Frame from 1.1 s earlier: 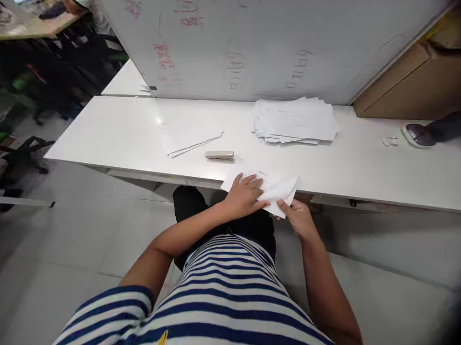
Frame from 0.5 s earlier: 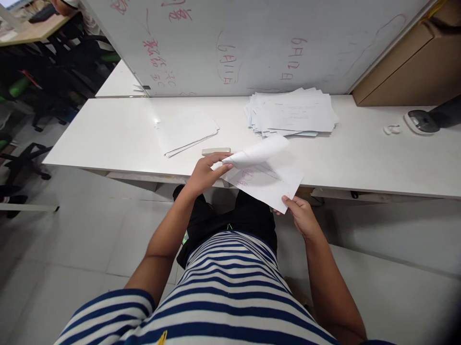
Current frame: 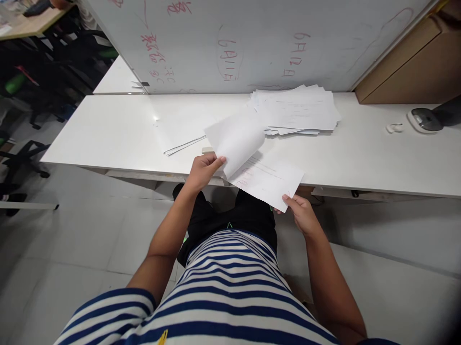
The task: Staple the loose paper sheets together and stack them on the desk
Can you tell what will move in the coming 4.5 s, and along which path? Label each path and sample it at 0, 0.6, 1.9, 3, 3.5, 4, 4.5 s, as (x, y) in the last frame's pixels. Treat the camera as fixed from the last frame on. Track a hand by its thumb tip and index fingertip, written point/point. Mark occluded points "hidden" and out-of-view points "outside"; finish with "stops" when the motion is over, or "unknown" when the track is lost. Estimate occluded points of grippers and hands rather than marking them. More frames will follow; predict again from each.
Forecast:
white paper set with red stamp: (256, 168) (267, 174) (261, 177) stops
beige stapler: (209, 150) (209, 150) (218, 152) stops
left hand: (225, 157)/(222, 168) (246, 161)/(231, 175) (226, 135)/(227, 133) (226, 138)/(229, 140) (227, 140)/(229, 142) (228, 142)/(231, 144) (226, 139)/(228, 145)
right hand: (282, 195)/(277, 202) (281, 195)/(278, 205) (278, 191)/(278, 187) (277, 189)/(276, 185) (278, 189)/(278, 184) (277, 190)/(277, 184) (282, 190)/(281, 186)

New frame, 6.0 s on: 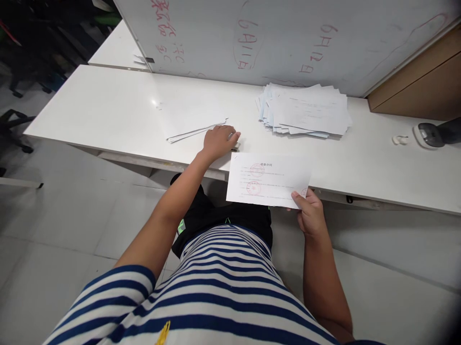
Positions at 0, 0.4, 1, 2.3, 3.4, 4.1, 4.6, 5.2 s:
white paper set with red stamp: (269, 179) (307, 125) (309, 110) stops
white paper set with printed photo: (190, 116) (190, 116) (190, 116) (194, 113) (62, 45) (269, 181) (249, 167) (268, 183)
left hand: (238, 133)/(237, 136) (238, 133)/(236, 135) (237, 133)/(235, 137) (202, 129)/(189, 113) (77, 66)/(101, 93) (270, 187)/(258, 189) (219, 139)/(214, 153) (248, 168)/(245, 168)
right hand: (292, 191)/(290, 186) (326, 140)/(328, 142) (324, 126)/(348, 111) (314, 144)/(342, 134) (318, 143)/(342, 132) (301, 191)/(291, 191) (274, 202)/(271, 208) (274, 196)/(271, 206)

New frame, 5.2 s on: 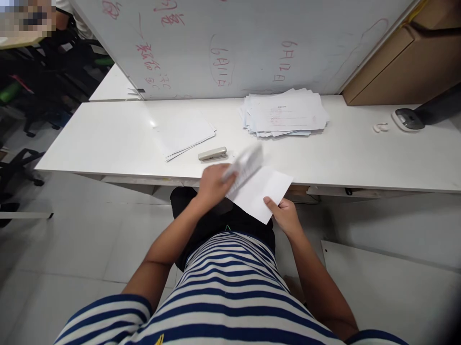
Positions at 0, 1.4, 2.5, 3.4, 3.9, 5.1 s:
left hand: (235, 174)/(233, 174) (215, 140)/(212, 132) (214, 147)/(220, 142) (213, 148)/(221, 144) stops
right hand: (264, 198)/(265, 208) (276, 185)/(275, 181) (271, 183)/(270, 179) (272, 184)/(271, 180) (272, 184)/(271, 181) (288, 192)/(290, 185)

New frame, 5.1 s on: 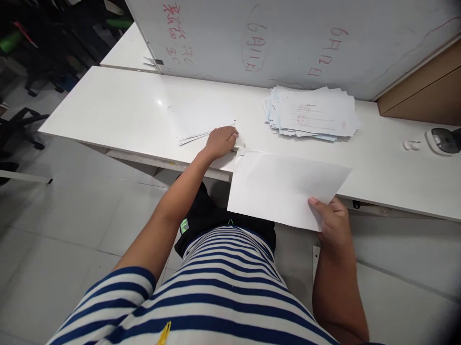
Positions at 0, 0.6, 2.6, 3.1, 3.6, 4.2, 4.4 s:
white paper set with printed photo: (284, 189) (282, 189) (313, 109) stops
plain white paper set: (200, 120) (200, 120) (200, 120) (200, 120) (198, 116) (196, 116) (178, 102)
left hand: (234, 134)/(239, 138) (233, 135)/(238, 138) (232, 135)/(236, 139) (232, 125)/(237, 133) (211, 134)/(199, 120) (192, 126)/(193, 128) (176, 118)/(179, 127)
right hand: (309, 197)/(311, 190) (305, 197)/(306, 190) (344, 114)/(365, 100) (310, 142)/(336, 125) (306, 140)/(324, 123) stops

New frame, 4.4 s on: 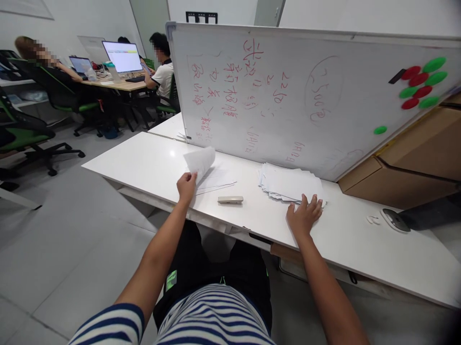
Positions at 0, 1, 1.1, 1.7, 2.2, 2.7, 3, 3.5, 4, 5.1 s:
plain white paper set: (200, 164) (270, 233) (270, 232) (267, 229) (268, 247) (262, 227) (265, 242) (263, 237) stops
left hand: (195, 174)/(195, 180) (266, 251)/(256, 243) (267, 250)/(253, 241) (250, 211)/(237, 217) (266, 266)/(271, 238) (250, 218)/(246, 207) (259, 239)/(259, 227) (239, 192)/(239, 187) (239, 194)/(241, 190) (240, 196)/(242, 193)
right hand: (292, 205)/(302, 196) (297, 252)/(280, 248) (293, 251)/(276, 247) (283, 262)/(278, 264) (273, 258)/(269, 257) (286, 252)/(273, 247) (291, 250)/(275, 242) (280, 253)/(279, 248) stops

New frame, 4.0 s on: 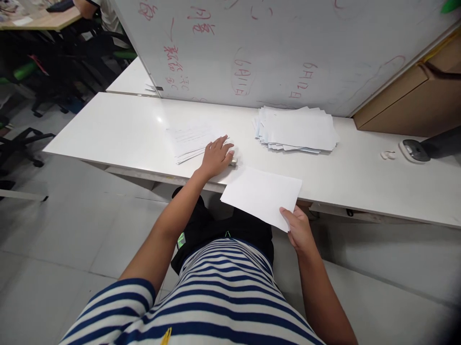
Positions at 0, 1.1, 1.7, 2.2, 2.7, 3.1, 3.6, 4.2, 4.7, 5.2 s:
plain white paper set: (262, 196) (260, 196) (258, 195) (258, 196) (259, 196) (268, 195) (268, 195) (270, 196) (271, 193) (284, 160)
right hand: (279, 206)/(279, 200) (277, 205)/(277, 198) (276, 205)/(275, 199) (277, 204)/(276, 198) (277, 204)/(276, 197) (286, 205)/(285, 198) (288, 207)/(288, 200) stops

